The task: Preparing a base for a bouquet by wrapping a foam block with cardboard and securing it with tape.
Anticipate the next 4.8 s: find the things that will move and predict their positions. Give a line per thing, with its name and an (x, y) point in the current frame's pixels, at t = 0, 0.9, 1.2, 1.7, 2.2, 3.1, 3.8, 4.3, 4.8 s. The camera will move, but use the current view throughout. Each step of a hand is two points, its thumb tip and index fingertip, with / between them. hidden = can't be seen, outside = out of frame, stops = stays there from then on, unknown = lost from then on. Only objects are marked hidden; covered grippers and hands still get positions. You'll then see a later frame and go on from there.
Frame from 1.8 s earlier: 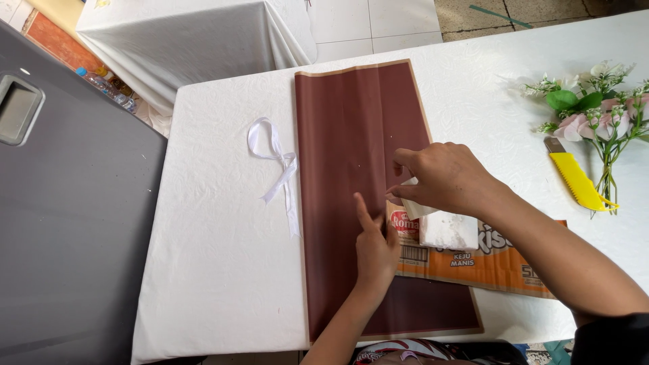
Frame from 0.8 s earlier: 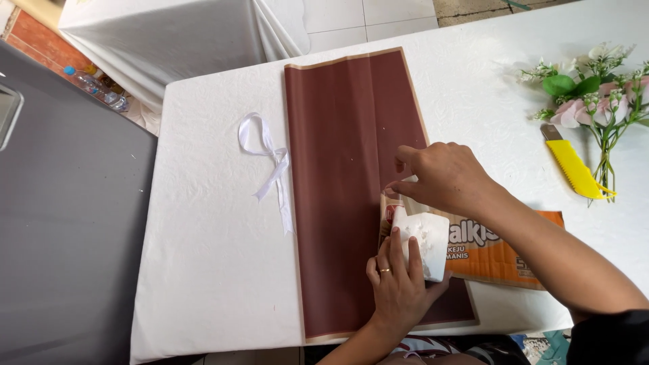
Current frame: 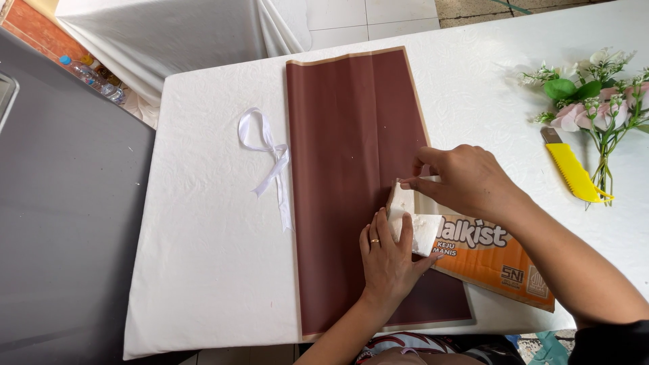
white foam block: (417, 229) (426, 221) (428, 222) (431, 218) (435, 218) (440, 223) (427, 214) (431, 216) (432, 218)
orange printed cardboard strip: (473, 251) (485, 255) (490, 253) (495, 239) (495, 235) (499, 233) (491, 235) stops
roll of clear packing tape: (428, 199) (466, 220) (475, 211) (470, 213) (471, 213) (465, 216) (459, 220) (474, 213) (480, 213)
left hand: (443, 255)/(403, 215) (447, 245)/(413, 219) (431, 259)/(416, 218) (433, 245)/(425, 220) (435, 238)/(427, 222) (441, 266)/(412, 179) (430, 248)/(398, 172) (428, 252)/(402, 181) (427, 254)/(407, 204)
right hand: (405, 184)/(423, 175) (449, 202)/(463, 199) (452, 198)/(460, 192) (443, 206)/(446, 189) (445, 207)/(450, 187) (434, 216)/(434, 191) (431, 222)/(433, 197) (445, 213)/(447, 190) (454, 209)/(461, 193)

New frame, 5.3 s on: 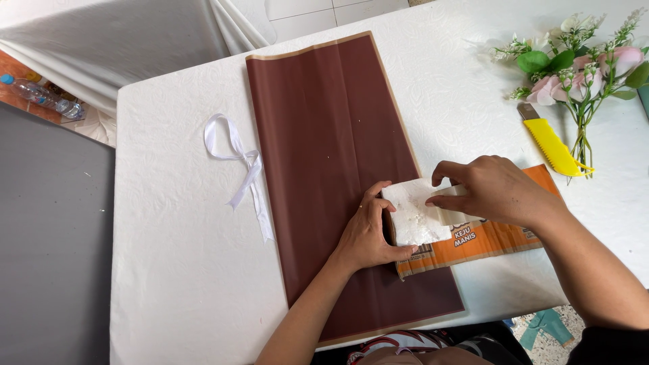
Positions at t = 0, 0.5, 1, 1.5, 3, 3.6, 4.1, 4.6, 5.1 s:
white foam block: (417, 212) (416, 213) (417, 212) (418, 212) (418, 212) (423, 216) (423, 216) (428, 221) (430, 217)
roll of clear packing tape: (459, 206) (457, 205) (477, 198) (493, 204) (471, 202) (487, 194) (511, 180) stops
black-handled scissors: outside outside outside outside outside outside outside outside (502, 283)
left hand: (415, 253)/(390, 211) (416, 252)/(387, 187) (416, 251)/(388, 187) (415, 251)/(389, 210) (407, 217)/(393, 212) (416, 210)/(440, 202) (403, 211)/(442, 201) (432, 210)/(442, 200) (436, 209)/(455, 195)
right hand: (433, 204)/(438, 183) (431, 203)/(437, 183) (477, 205)/(472, 184) (477, 209)/(518, 206) (450, 204)/(456, 191) (457, 180)/(455, 172) (648, 151)/outside outside (498, 292)/(492, 286)

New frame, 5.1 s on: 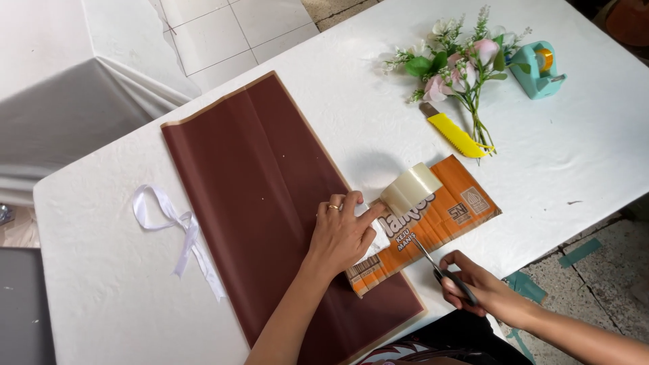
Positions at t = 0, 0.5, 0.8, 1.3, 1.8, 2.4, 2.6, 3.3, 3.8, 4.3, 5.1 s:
white foam block: (365, 231) (364, 224) (365, 227) (365, 225) (365, 227) (364, 226) (365, 226) (362, 227) (352, 227) stops
black-handled scissors: (442, 275) (413, 238) (430, 256) (416, 239) (407, 234) (413, 231) (412, 229) (425, 197) (433, 200) stops
left hand: (367, 222)/(381, 205) (364, 223)/(384, 198) (364, 223)/(385, 197) (366, 224)/(385, 197) (366, 226)/(376, 194) (365, 225)/(385, 192) (366, 225)/(386, 191) (363, 222)/(359, 211) (382, 236)/(364, 212) (380, 246)/(365, 220) (383, 246)/(366, 219)
right hand: (443, 284)/(441, 278) (408, 237)/(410, 239) (421, 257)/(426, 252) (409, 243)/(416, 243) (398, 234)/(407, 239) (404, 234)/(413, 238) (400, 232)/(410, 237) (404, 199)/(406, 192) (383, 213)/(387, 194) (387, 212)/(395, 190) (387, 208)/(403, 193)

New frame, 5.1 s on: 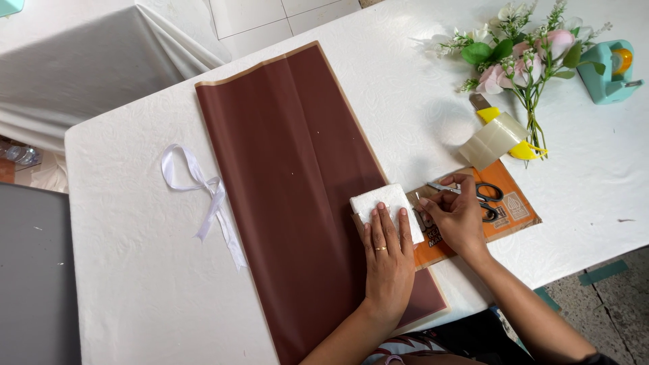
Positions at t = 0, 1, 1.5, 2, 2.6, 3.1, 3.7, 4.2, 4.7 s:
white foam block: (386, 216) (382, 223) (384, 219) (363, 230) (388, 216) (417, 305) (412, 354) (399, 336) (371, 314)
orange printed cardboard strip: (449, 217) (451, 220) (450, 223) (427, 235) (450, 233) (437, 260) (444, 269) (444, 275) (431, 311)
black-handled scissors: (475, 198) (475, 198) (475, 198) (488, 173) (502, 185) stops
left hand: (412, 239)/(402, 209) (414, 251)/(374, 213) (397, 234)/(370, 213) (374, 245)/(351, 223) (376, 245)/(338, 205) (421, 301)/(361, 267) (410, 362)/(378, 339) (406, 324)/(358, 309) (371, 307)/(325, 288)
right hand: (423, 201)/(443, 187) (416, 211)/(407, 206) (406, 229)/(398, 207) (471, 188)/(469, 170) (408, 217)/(414, 199) (448, 263)/(441, 254) (460, 269)/(464, 259) (446, 282)/(447, 276) (426, 325)/(409, 303)

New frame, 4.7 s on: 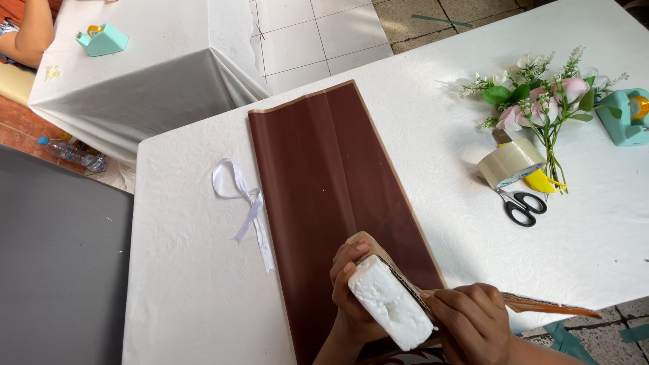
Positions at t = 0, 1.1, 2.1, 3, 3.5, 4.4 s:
white foam block: (391, 301) (430, 255) (361, 190) (358, 196) (366, 203) (374, 215)
orange printed cardboard strip: (446, 302) (416, 262) (387, 233) (383, 242) (392, 256) (405, 258)
left hand: (392, 294)/(353, 269) (406, 317)/(422, 213) (386, 229)/(343, 171) (382, 235)/(337, 174) (375, 251)/(339, 185) (411, 259)/(378, 204)
right hand: (442, 318)/(427, 299) (452, 245)/(433, 232) (417, 239)/(413, 236) (396, 245)/(411, 255) (386, 251)/(387, 247) (415, 256)/(415, 254)

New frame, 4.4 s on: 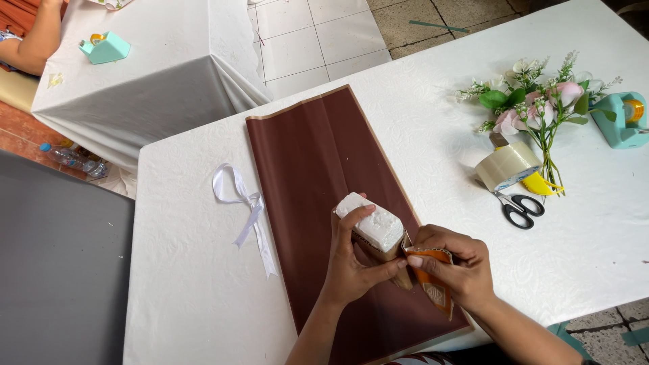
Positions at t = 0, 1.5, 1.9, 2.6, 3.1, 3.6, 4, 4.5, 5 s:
white foam block: (369, 221) (364, 214) (357, 221) (373, 226) (382, 220) (360, 214) (348, 212) (353, 229) (383, 279)
orange printed cardboard strip: (401, 264) (389, 258) (381, 261) (383, 272) (391, 266) (377, 256) (374, 256) (385, 270) (378, 320)
roll of clear packing tape: (508, 165) (508, 165) (508, 165) (508, 165) (508, 165) (508, 165) (508, 165) (430, 226) (433, 270)
left hand: (406, 265)/(373, 211) (397, 241)/(336, 200) (390, 245)/(336, 214) (385, 254)/(342, 203) (413, 255)/(387, 219) (386, 242)/(373, 218) (374, 240)/(360, 218) (377, 268)/(367, 230) (373, 317)/(382, 251)
right hand: (410, 262)/(411, 260) (434, 233)/(404, 242) (399, 256)/(398, 225) (380, 265)/(384, 226) (391, 258)/(405, 230) (415, 290)/(420, 222) (520, 183)/(525, 127) (435, 255)/(434, 202) (445, 251)/(423, 241)

